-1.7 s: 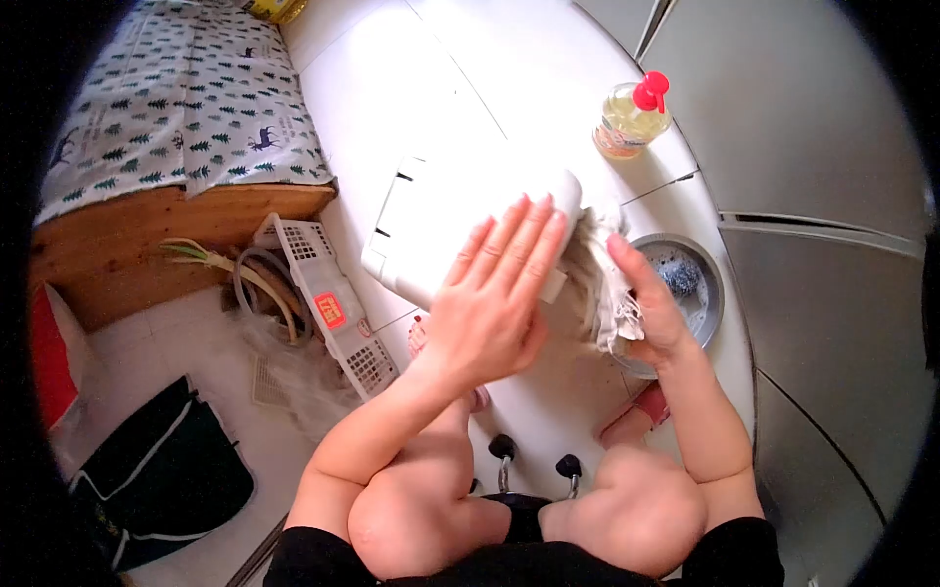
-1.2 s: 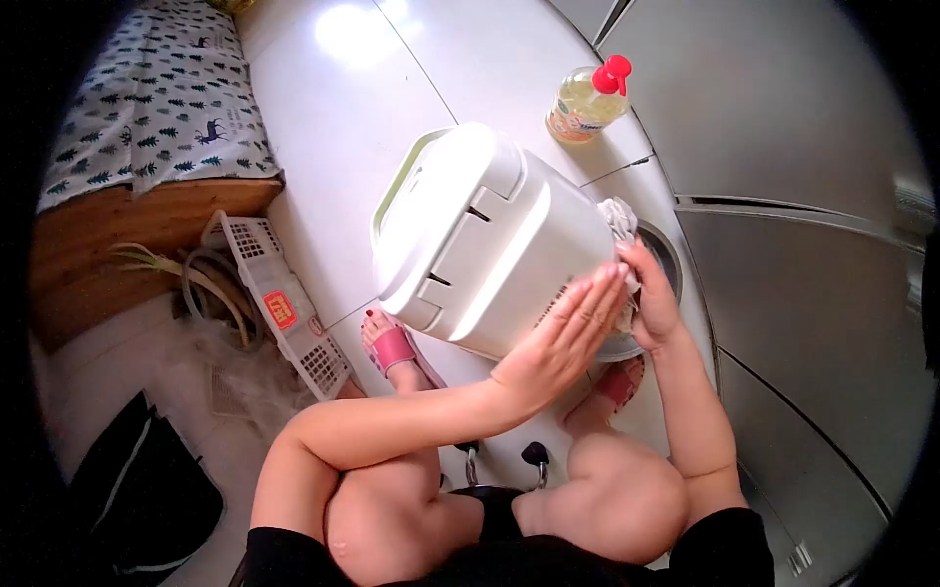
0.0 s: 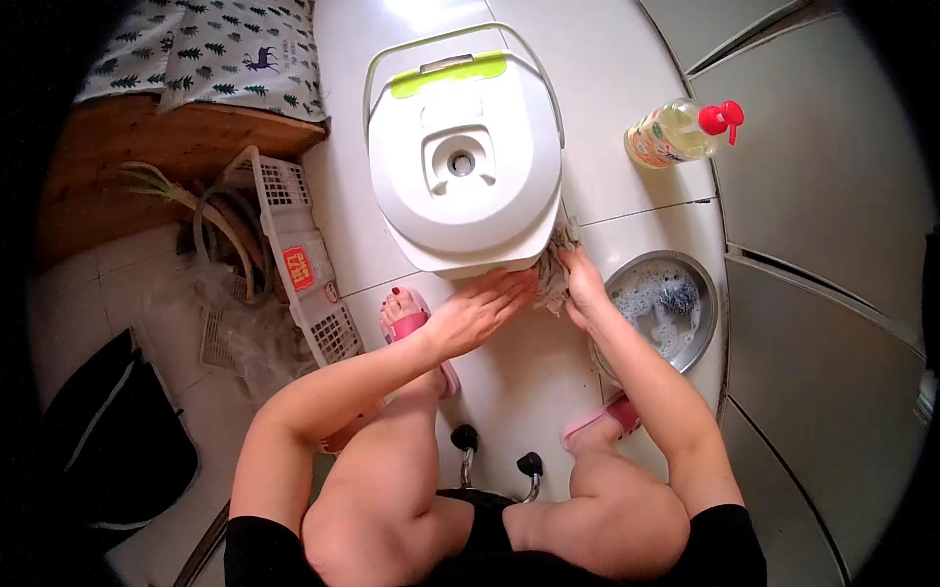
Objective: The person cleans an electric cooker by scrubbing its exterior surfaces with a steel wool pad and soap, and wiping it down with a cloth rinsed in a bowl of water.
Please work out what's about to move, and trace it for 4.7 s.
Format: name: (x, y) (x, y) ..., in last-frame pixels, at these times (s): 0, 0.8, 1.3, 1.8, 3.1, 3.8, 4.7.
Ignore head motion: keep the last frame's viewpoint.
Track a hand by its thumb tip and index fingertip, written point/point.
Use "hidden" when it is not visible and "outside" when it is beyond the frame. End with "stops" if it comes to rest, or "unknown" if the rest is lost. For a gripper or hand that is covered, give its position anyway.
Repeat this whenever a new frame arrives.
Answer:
white and green electric cooker: (464, 164) (461, 160) (466, 159) (471, 174) (487, 218) (488, 216) (530, 279)
white cleaning cloth: (552, 267) (574, 138) (572, 177) hidden (649, 199) (489, 148) (630, 241)
left hand: (502, 317)/(532, 288) (362, 110)/(375, 134) (380, 118)/(410, 124) (345, 143)/(381, 137) (441, 200)/(369, 112) (471, 194)/(404, 103) (559, 180)/(575, 149)
right hand: (560, 246)/(552, 237) (517, 60)/(542, 94) (550, 74)/(523, 105) (600, 116)/(553, 116) (640, 230)/(648, 186) (528, 180)/(486, 151) (599, 246)/(611, 230)

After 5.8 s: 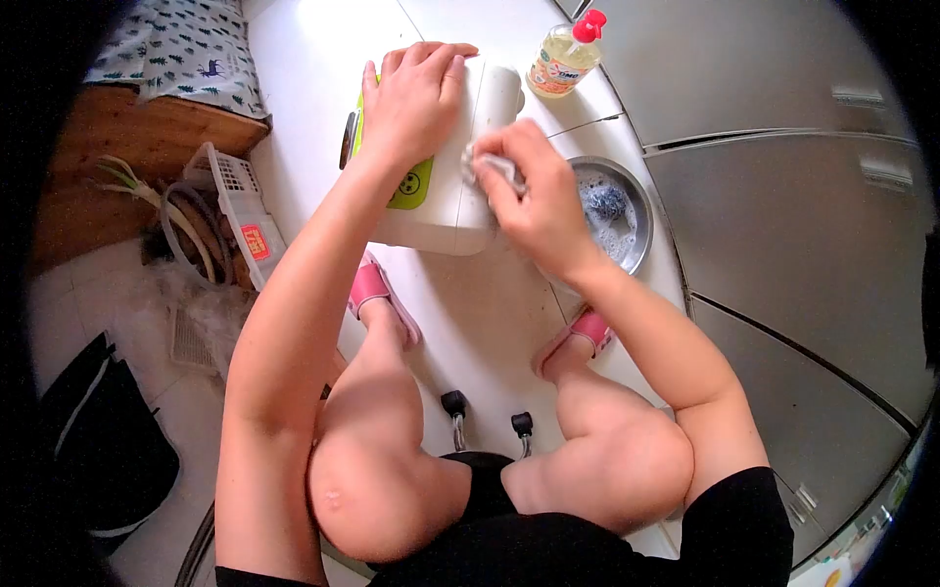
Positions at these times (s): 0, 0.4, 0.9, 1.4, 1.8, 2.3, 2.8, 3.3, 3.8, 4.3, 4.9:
white and green electric cooker: (444, 158) (450, 155) (469, 161) (492, 154) (501, 163) (513, 170) (508, 167) (500, 157) (477, 158) (480, 157) (481, 169)
white cleaning cloth: (492, 167) (566, 126) (589, 232) (624, 243) stops
steel wool pad: (607, 203) (607, 203) (607, 203) (596, 210) (605, 228) (609, 235) (615, 245) (578, 161) (534, 165) (526, 193) (528, 117)
left hand: (454, 63)/(467, 49) (451, 61)/(464, 49) (453, 68)/(463, 57) (485, 65)/(493, 57) (479, 64)/(486, 56) (488, 60)/(493, 56) (484, 60)/(490, 58) (485, 66)/(493, 57) (486, 68)/(493, 60) stops
right hand: (482, 158)/(485, 145) (563, 72)/(559, 74) (580, 234)/(590, 224) (588, 220)/(597, 200) (599, 232)/(611, 214) (599, 247)/(610, 228) (612, 248)/(621, 233) (578, 179)/(592, 149) (530, 157)/(536, 139) (533, 180)/(537, 158) (527, 111)/(534, 88)

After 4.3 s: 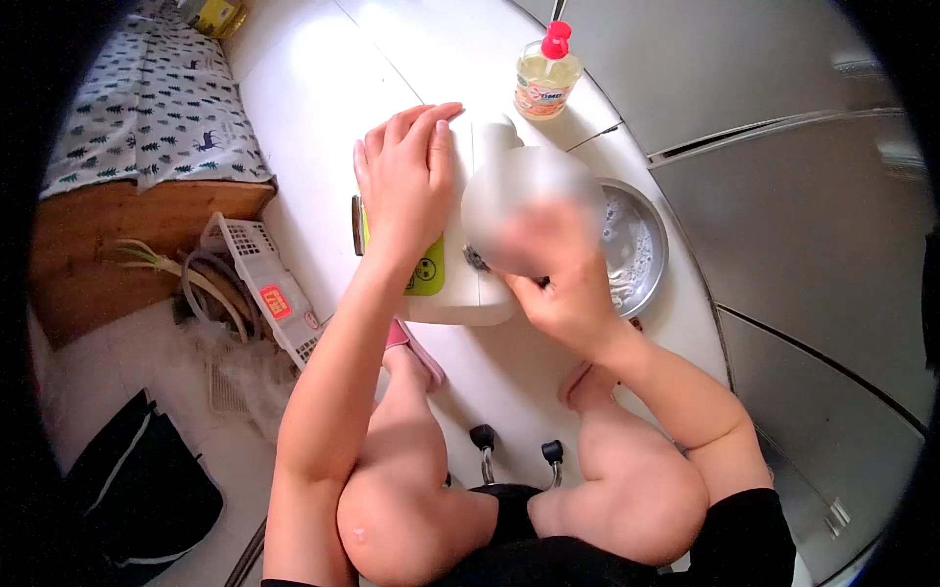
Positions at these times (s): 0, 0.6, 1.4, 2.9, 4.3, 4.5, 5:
white and green electric cooker: (448, 223) (452, 235) (443, 235) (487, 223) (487, 220) (495, 227) (476, 222)
steel wool pad: (492, 261) (484, 177) hidden (552, 299) (578, 272) (589, 259) (623, 219)
left hand: (443, 129)/(455, 114) (443, 130)/(451, 111) (439, 129)/(451, 112) (478, 129)/(449, 111) (457, 161)/(458, 127) (489, 199)/(515, 180) (456, 134)/(457, 119)
right hand: (500, 244)/(499, 222) (482, 171)/(485, 143) (480, 238)/(480, 226) (536, 291)/(541, 277) (560, 272)/(565, 250) (574, 266)/(576, 245) (606, 222)/(612, 203)

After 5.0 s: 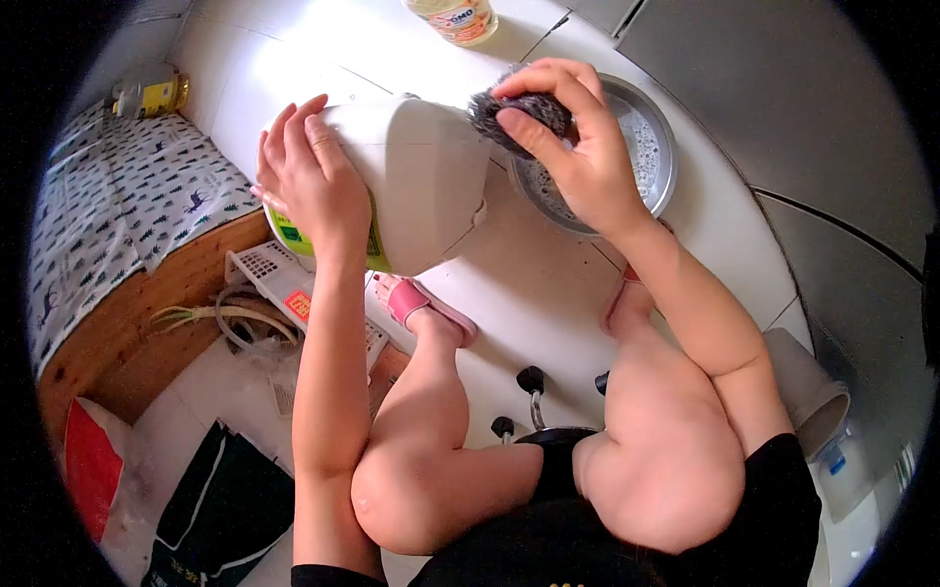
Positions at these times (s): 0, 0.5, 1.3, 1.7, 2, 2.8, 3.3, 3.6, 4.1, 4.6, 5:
white and green electric cooker: (385, 185) (382, 181) (377, 186) (376, 187) (381, 176) (406, 174) (405, 177) (407, 169) (392, 174) (394, 171) (398, 166)
steel wool pad: (519, 117) (471, 114) (402, 114) (379, 139) (437, 192) (450, 235) (439, 157) (484, 145) (421, 136) (433, 136) (472, 146)
left hand: (314, 121)/(324, 101) (318, 121)/(333, 100) (318, 121)/(334, 101) (318, 119)/(331, 102) (372, 114)/(377, 91) stops
right hand: (495, 131)/(499, 104) (430, 224)/(420, 208) (401, 128)/(390, 99) (384, 149)/(368, 133) (435, 197)/(440, 166) (467, 227)/(462, 201) (448, 161)/(453, 135) (478, 136)/(484, 123) (428, 135)/(440, 104) (450, 129)/(460, 104) (479, 142)/(482, 120)

